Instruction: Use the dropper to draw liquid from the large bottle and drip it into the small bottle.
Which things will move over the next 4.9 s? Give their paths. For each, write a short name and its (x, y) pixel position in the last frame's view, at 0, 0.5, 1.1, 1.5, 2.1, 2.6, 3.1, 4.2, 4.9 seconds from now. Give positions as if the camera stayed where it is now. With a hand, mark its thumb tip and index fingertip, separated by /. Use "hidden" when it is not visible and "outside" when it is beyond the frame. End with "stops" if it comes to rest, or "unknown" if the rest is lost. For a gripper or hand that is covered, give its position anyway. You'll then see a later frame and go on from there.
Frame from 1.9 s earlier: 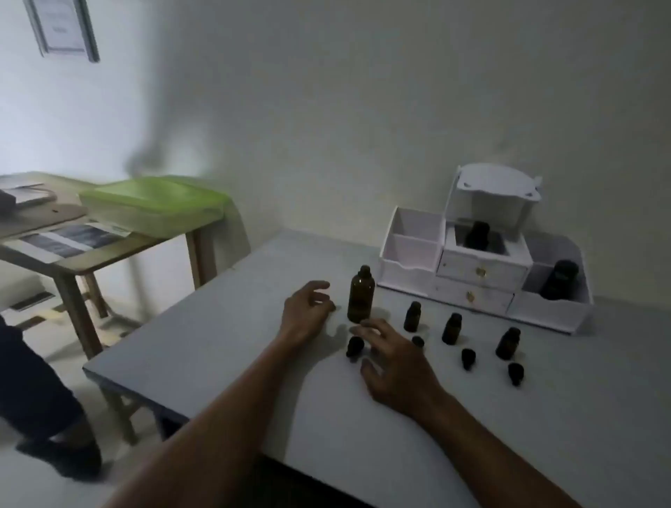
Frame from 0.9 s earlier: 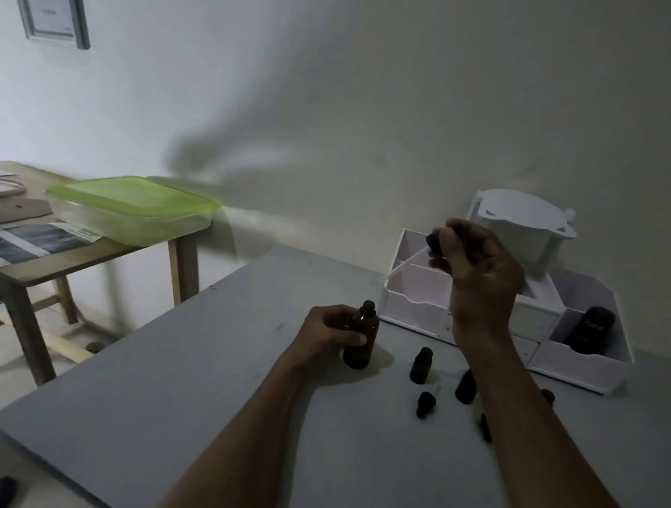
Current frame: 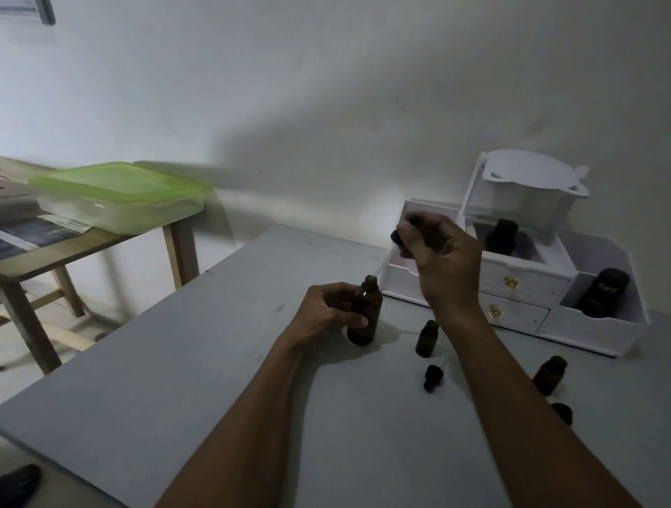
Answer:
long glass dropper with black cap: (397, 238) (372, 283) (373, 283) (375, 271) (471, 215) (484, 251) (460, 264) (464, 255) (431, 222)
left hand: (360, 323)/(365, 296) (364, 320)/(366, 294) (365, 319)/(366, 294) (363, 321)/(367, 297) (372, 282)/(374, 268) (432, 343)/(412, 307) (420, 342)/(419, 317) (425, 337)/(418, 310) (374, 309)/(369, 279)
right hand: (404, 226)/(408, 214) (372, 267)/(372, 262) (372, 262)/(371, 263) (377, 253)/(375, 254) (485, 198)/(479, 191) (485, 236)/(483, 235) (459, 247)/(457, 246) (464, 236)/(463, 237) (437, 205)/(436, 203)

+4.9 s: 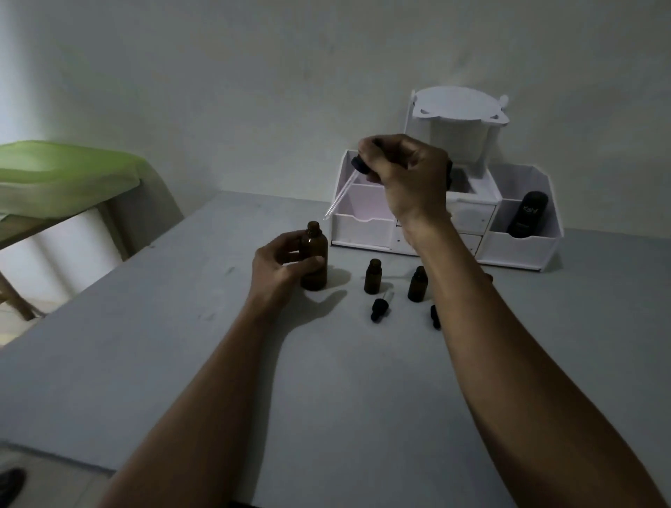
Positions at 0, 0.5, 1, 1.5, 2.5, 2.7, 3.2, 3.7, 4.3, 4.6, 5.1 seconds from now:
long glass dropper with black cap: (361, 164) (341, 177) (313, 222) (312, 229) (405, 152) (412, 176) (408, 198) (401, 210) (394, 213) (402, 189) (358, 166)
left hand: (321, 262)/(313, 234) (313, 271)/(313, 241) (313, 270)/(312, 242) (313, 267)/(312, 244) (337, 234)/(327, 227) (380, 270)/(366, 245) (386, 279)/(369, 256) (381, 281)/(376, 264) (377, 282)/(371, 263) (380, 277)/(367, 255) (316, 265)/(307, 236)
right hand: (364, 146)/(363, 144) (343, 161)/(343, 159) (309, 207)/(309, 206) (306, 211)/(309, 214) (410, 130)/(409, 129) (413, 157)/(410, 157) (407, 180)/(406, 182) (398, 194)/(397, 199) (392, 197)/(390, 196) (401, 170)/(401, 170) (361, 148)/(363, 143)

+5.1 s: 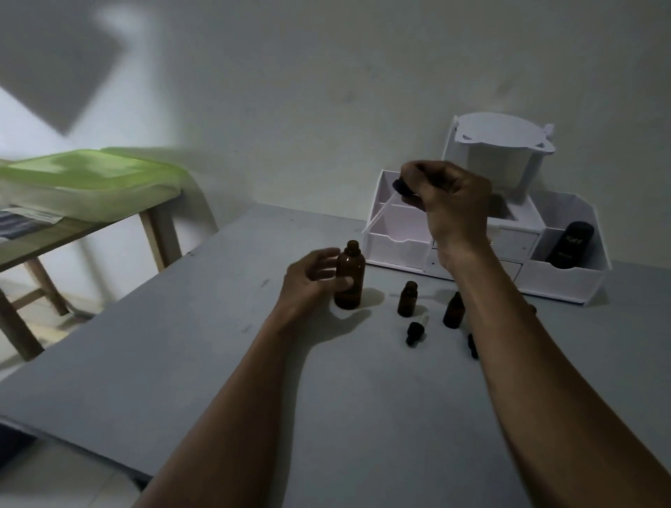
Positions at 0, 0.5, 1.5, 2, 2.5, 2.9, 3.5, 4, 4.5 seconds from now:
long glass dropper with black cap: (402, 186) (368, 207) (351, 247) (351, 238) (417, 167) (445, 212) (436, 229) (433, 233) (432, 237)
left hand: (350, 281)/(341, 252) (344, 290)/(343, 261) (345, 289)/(342, 261) (344, 290)/(343, 262) (343, 248)/(328, 232) (415, 293)/(404, 264) (415, 310)/(408, 292) stops
right hand: (406, 169)/(408, 164) (368, 191)/(366, 186) (348, 229)/(350, 232) (348, 222)/(350, 223) (421, 143)/(422, 145) (445, 194)/(445, 193) (434, 211)/(434, 210) (431, 215)/(431, 215) (429, 218)/(429, 224)

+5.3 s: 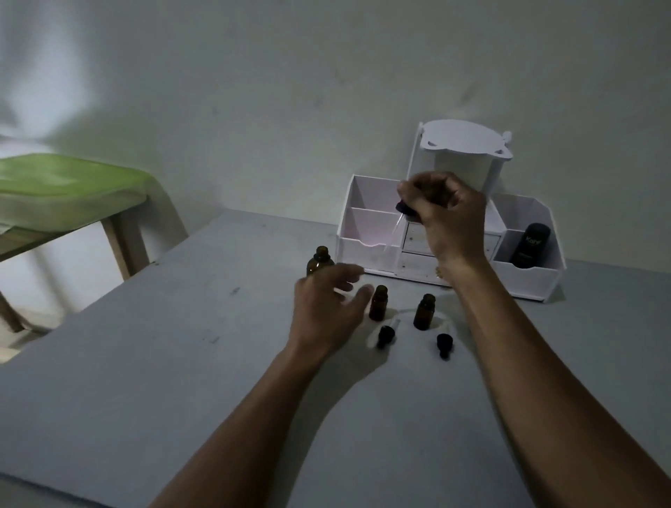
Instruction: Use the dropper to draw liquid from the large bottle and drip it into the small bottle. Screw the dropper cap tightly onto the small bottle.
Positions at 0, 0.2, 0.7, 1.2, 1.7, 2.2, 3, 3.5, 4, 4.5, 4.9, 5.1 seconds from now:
long glass dropper with black cap: (406, 207) (383, 191) (348, 208) (352, 200) (324, 243) (322, 250) stops
short black dropper cap: (387, 334) (387, 334) (387, 334) (387, 334) (387, 334) (387, 334) (402, 263) (380, 286) (380, 290) stops
left hand: (369, 283)/(361, 266) (318, 256)/(306, 239) (320, 295)/(317, 267) (321, 295)/(316, 266) (322, 293)/(316, 266) (321, 260)/(316, 253) (382, 310)/(367, 282) (377, 308)/(376, 291) stops
right hand: (403, 185)/(410, 183) (384, 172)/(393, 170) (346, 192)/(354, 188) (352, 182)/(361, 178) (321, 228)/(326, 221) (379, 280)/(364, 266) (407, 261)/(410, 252) (381, 278)/(380, 267) (375, 280)/(383, 262) (381, 282)/(383, 262) (380, 281)/(383, 266) (373, 280)/(382, 268)

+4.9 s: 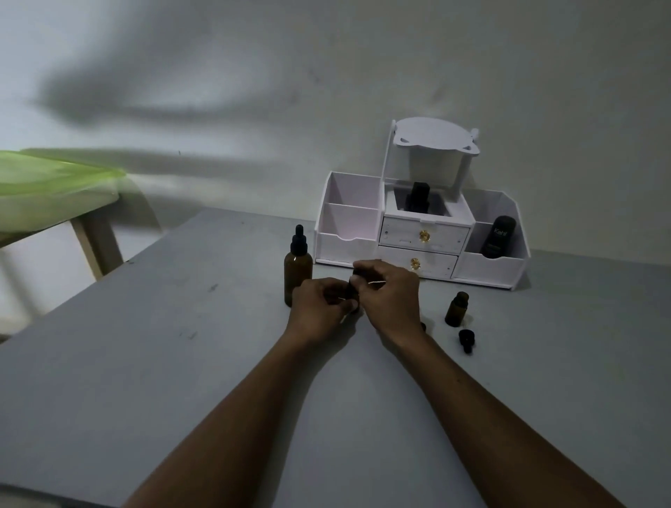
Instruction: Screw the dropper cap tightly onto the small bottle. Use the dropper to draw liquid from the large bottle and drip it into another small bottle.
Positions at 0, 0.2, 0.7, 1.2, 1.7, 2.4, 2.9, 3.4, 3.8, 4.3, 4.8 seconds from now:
long glass dropper with black cap: (299, 244) (299, 244) (299, 244) (299, 244) (298, 246) (299, 232) (393, 157) (432, 221) (428, 229) (424, 230) (430, 225)
left hand: (357, 299)/(357, 284) (358, 300)/(355, 284) (358, 302)/(347, 280) (298, 266)/(280, 242) (305, 281)/(295, 257) (305, 285)/(292, 260) (315, 248)/(302, 244) (401, 316)/(382, 283) (407, 307)/(395, 285) (403, 301)/(396, 282) (405, 316)/(386, 287)
right hand: (357, 274)/(359, 259) (350, 273)/(358, 261) (354, 277)/(360, 258) (320, 230)/(327, 211) (294, 230)/(296, 225) (293, 218)/(295, 216) (395, 139)/(394, 138) (428, 208)/(428, 203) (424, 215)/(425, 212) (421, 216)/(424, 213) (428, 209)/(431, 204)

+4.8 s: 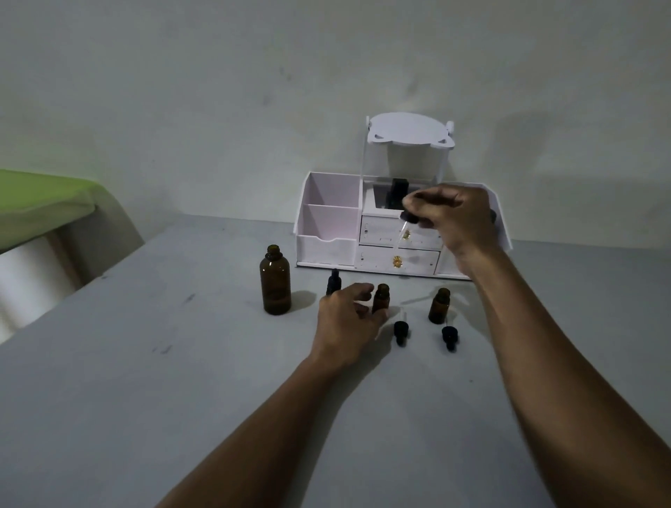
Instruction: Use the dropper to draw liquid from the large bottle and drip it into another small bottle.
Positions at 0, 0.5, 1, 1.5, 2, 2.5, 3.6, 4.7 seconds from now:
long glass dropper with black cap: (410, 216) (347, 178) (292, 203) (274, 251) (274, 252) (278, 209) (408, 221) (398, 219)
left hand: (391, 309)/(371, 281) (249, 262)/(236, 243) (276, 298)/(271, 263) (272, 295)/(267, 268) (272, 295)/(268, 268) (273, 297)/(265, 265) (394, 309)/(372, 280) (381, 294)/(378, 277)
right hand: (406, 199)/(409, 194) (347, 163)/(351, 156) (289, 191)/(289, 182) (267, 239)/(269, 232) (266, 237)/(269, 236) (271, 193)/(272, 191) (403, 208)/(404, 203) (393, 202)/(396, 200)

